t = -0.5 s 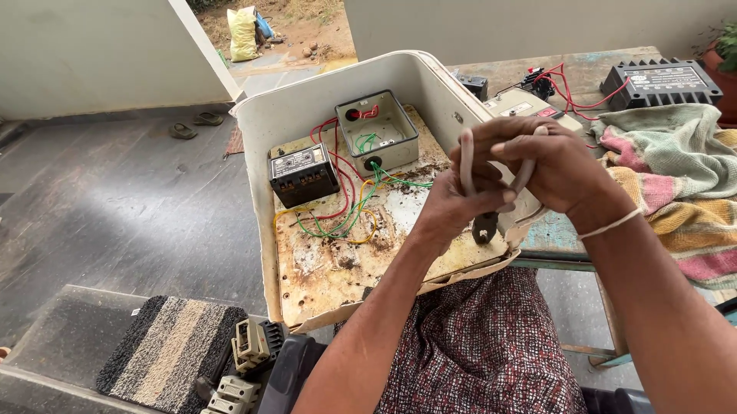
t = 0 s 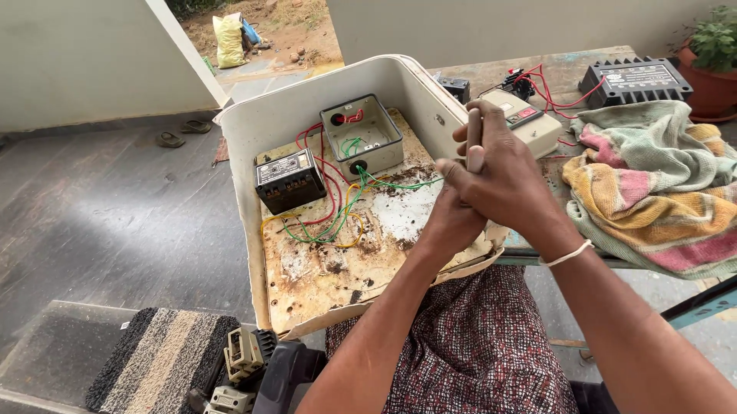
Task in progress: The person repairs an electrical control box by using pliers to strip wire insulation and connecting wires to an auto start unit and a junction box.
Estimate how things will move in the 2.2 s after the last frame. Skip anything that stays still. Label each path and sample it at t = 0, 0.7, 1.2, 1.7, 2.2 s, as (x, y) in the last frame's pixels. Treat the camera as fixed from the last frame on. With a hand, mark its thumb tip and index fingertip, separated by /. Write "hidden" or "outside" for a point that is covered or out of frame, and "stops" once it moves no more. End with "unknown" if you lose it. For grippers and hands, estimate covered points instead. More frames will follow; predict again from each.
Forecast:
pliers with pale handles: (474, 159) (531, 97) (550, 156) (540, 192) hidden
left hand: (501, 197)/(493, 176) (524, 155)/(495, 107) (527, 169)/(529, 138) (522, 178)/(524, 162) (524, 180)/(523, 156)
right hand: (444, 155)/(466, 109) (546, 71)/(529, 5) (519, 86)/(522, 88) (485, 122)/(497, 133) (504, 148)/(490, 153)

